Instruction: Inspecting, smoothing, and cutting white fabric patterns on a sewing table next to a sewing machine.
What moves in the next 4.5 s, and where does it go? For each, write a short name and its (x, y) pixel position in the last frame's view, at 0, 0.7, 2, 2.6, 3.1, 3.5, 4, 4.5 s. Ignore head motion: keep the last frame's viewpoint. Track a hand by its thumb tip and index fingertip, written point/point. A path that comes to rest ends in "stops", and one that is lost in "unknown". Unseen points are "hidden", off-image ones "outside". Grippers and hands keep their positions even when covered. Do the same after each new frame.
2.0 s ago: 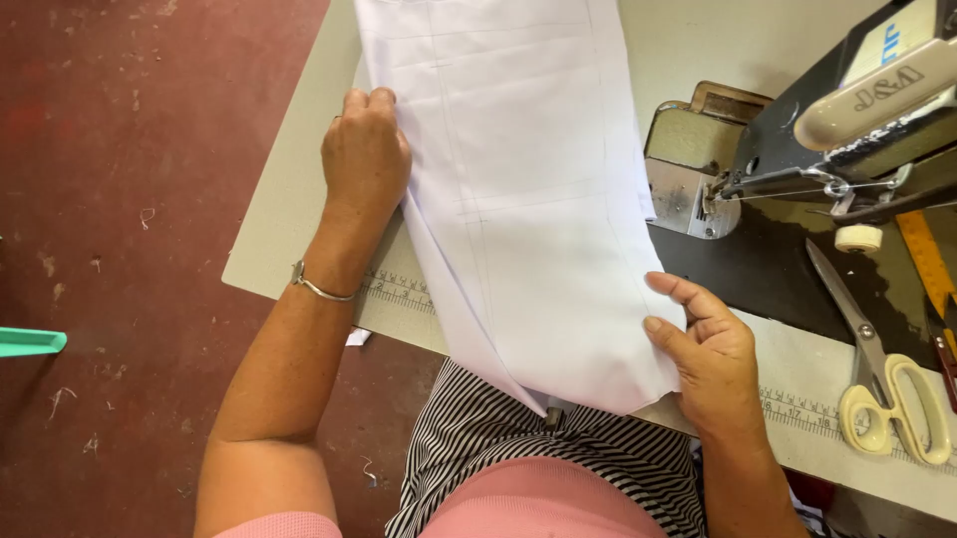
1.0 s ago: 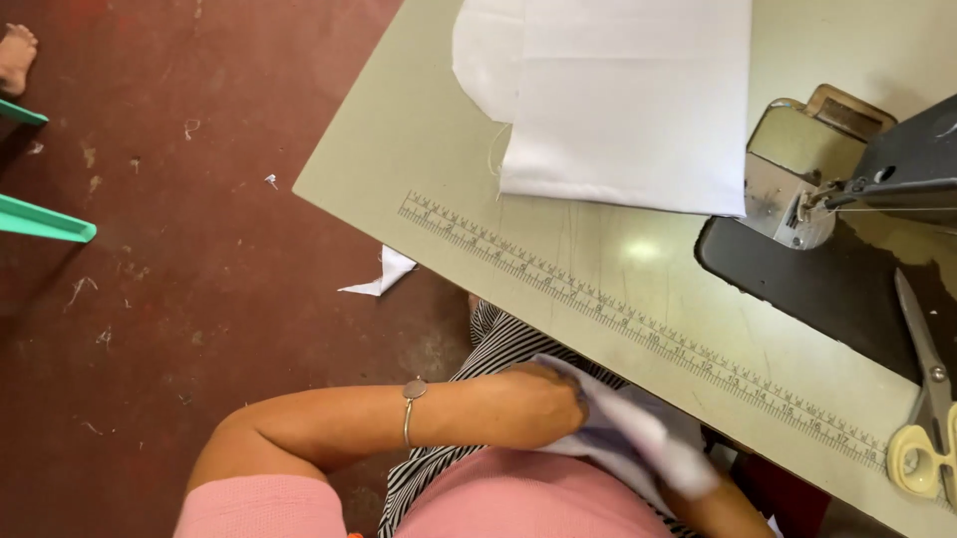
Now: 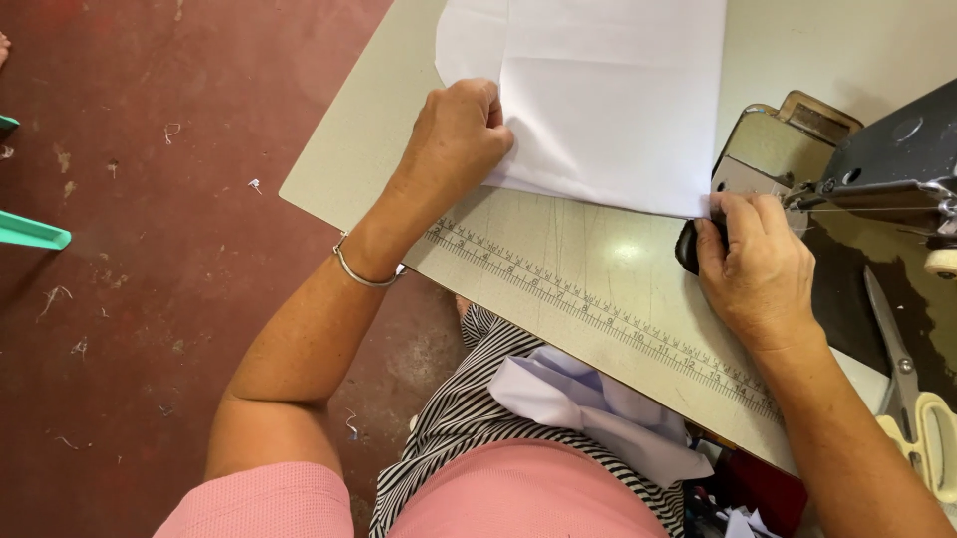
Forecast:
folded plain white fabric with curved edge: (591, 90) (586, 88) (567, 98) (547, 181) (571, 178) (589, 129) (608, 114) (598, 96)
left hand: (483, 139)/(485, 141) (462, 142)/(467, 142) (508, 193)/(518, 153) (539, 38)/(571, 28) (582, 222)/(551, 128) (577, 146)/(583, 61) (589, 211)/(573, 144) (567, 188)/(544, 121)
right hand: (707, 223)/(718, 203) (696, 210)/(694, 183) (537, 179)/(539, 175) (686, 186)/(674, 170) (736, 262)/(753, 248) (638, 279)/(669, 207) (590, 210)/(602, 138) (562, 190)/(572, 127)

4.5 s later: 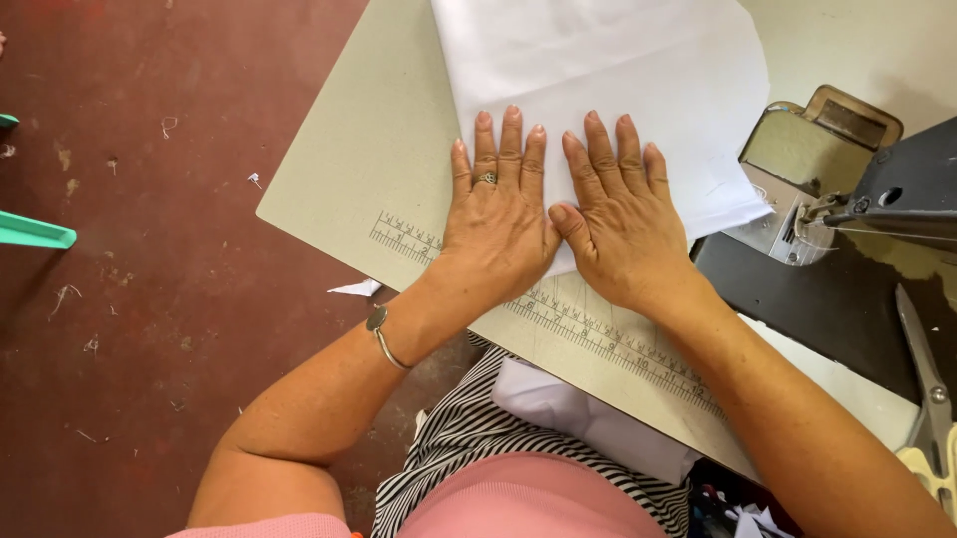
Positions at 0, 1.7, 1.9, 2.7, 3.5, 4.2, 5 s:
white fabric piece with pencil lines: (583, 415) (583, 415) (583, 415) (583, 415) (606, 429) (610, 491) outside
folded plain white fabric with curved edge: (598, 97) (566, 136) (572, 149) (568, 152) (715, 81) stops
right hand: (558, 207)/(569, 136) (733, 197)/(741, 182) (715, 208)/(738, 184) (578, 295)/(625, 206) (665, 484)/(701, 524) (644, 537)/(620, 535) outside

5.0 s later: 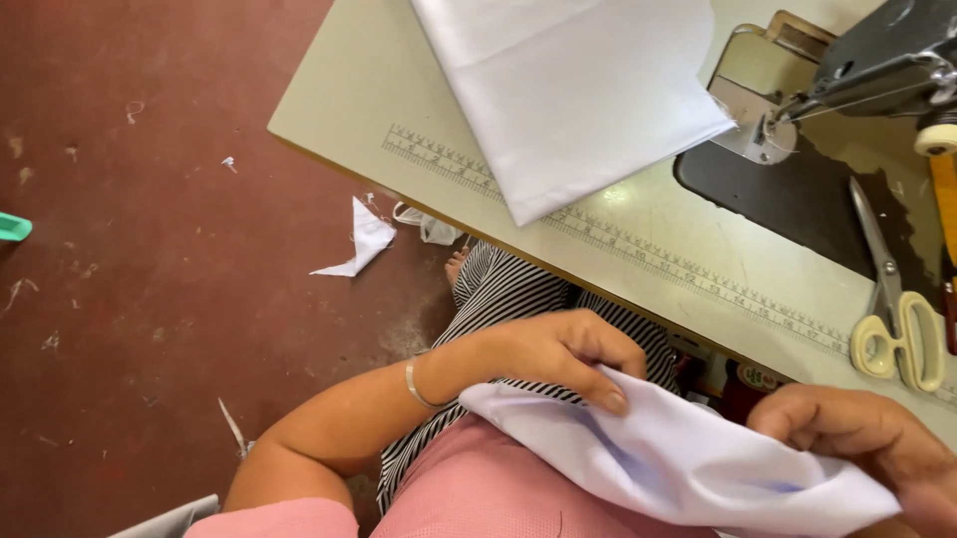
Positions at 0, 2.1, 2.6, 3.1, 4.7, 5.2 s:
white fabric piece with pencil lines: (673, 456) (624, 172) (628, 152) (633, 159) (782, 139) (590, 118)
right hand: (794, 508)/(748, 464) (759, 250)/(755, 228) (759, 226)/(772, 200) (766, 209)/(777, 188) (909, 281)/(891, 266) (641, 285)/(605, 265)

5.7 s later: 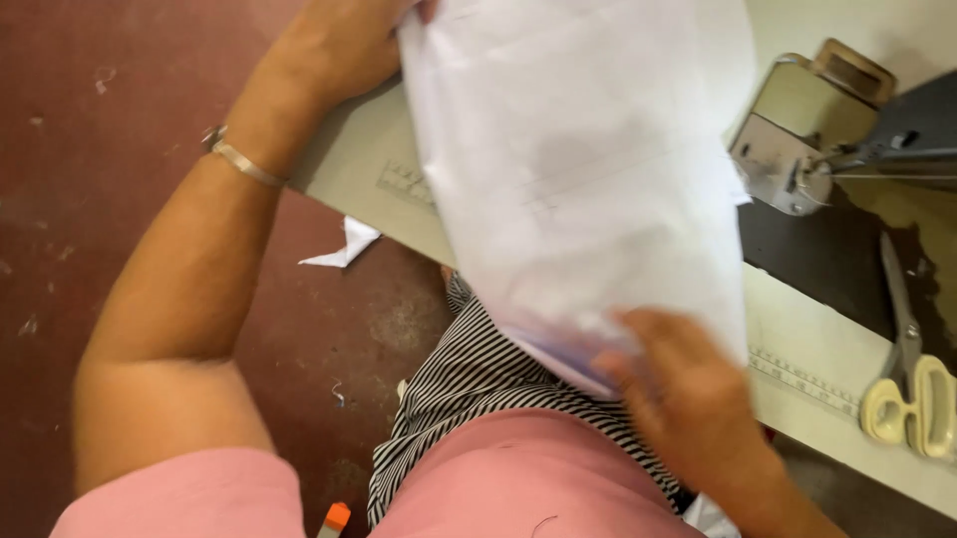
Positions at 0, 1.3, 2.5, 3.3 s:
white fabric piece with pencil lines: (583, 187) (587, 176) (571, 171) (571, 189)
left hand: (404, 46)/(413, 25) (520, 281)/(550, 272) (472, 277)/(540, 257) (538, 334)/(539, 274)
right hand: (614, 365)/(623, 318) (719, 231)/(712, 219) (699, 265)/(688, 221) (689, 285)/(664, 261)

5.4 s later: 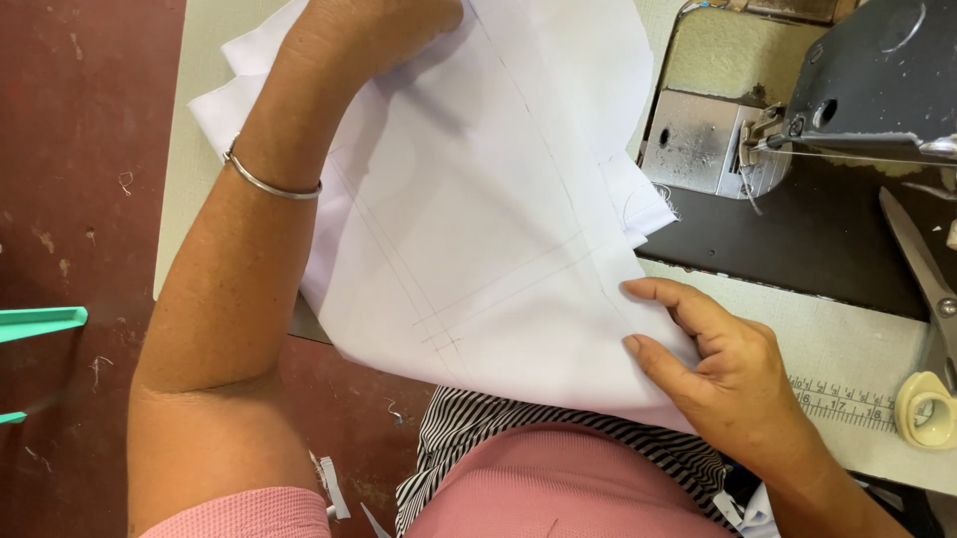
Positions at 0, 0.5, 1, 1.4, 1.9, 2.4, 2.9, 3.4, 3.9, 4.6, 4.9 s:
white fabric piece with pencil lines: (471, 239) (476, 238) (479, 252) (460, 243) (446, 236) (445, 255) (426, 253) (431, 249) (458, 245) stops
right hand: (638, 344)/(632, 292) (643, 354)/(636, 306) (655, 347)/(648, 297) (557, 310)/(560, 256) (557, 311)/(550, 258) (558, 310)/(554, 251) (563, 298)/(560, 233) (566, 304)/(560, 232) (565, 300)/(562, 234) (570, 302)/(568, 238) (573, 313)/(565, 275)

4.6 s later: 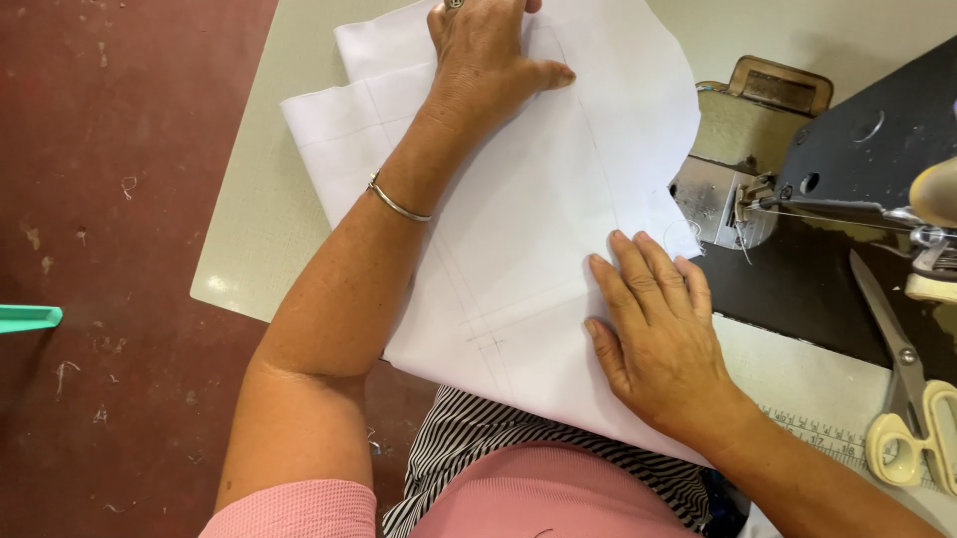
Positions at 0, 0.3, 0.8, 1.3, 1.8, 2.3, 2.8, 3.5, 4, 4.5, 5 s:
white fabric piece with pencil lines: (508, 254) (513, 250) (516, 247) (514, 256) (516, 304) (599, 491) (526, 439) stops
folded plain white fabric with curved edge: (653, 97) (653, 97) (653, 97) (653, 97) (653, 97) (653, 97) (519, 168) (551, 156) (557, 153) (547, 152) (534, 176)
right hand: (593, 319)/(595, 262) (598, 327)/(593, 293) (602, 328)/(594, 293) (597, 329)/(590, 295) (630, 333)/(662, 258) (678, 512)/(672, 507) (641, 344)/(629, 313) (512, 412)/(502, 354) (515, 413)/(499, 351) (618, 322)/(619, 243) (592, 332)/(625, 225)

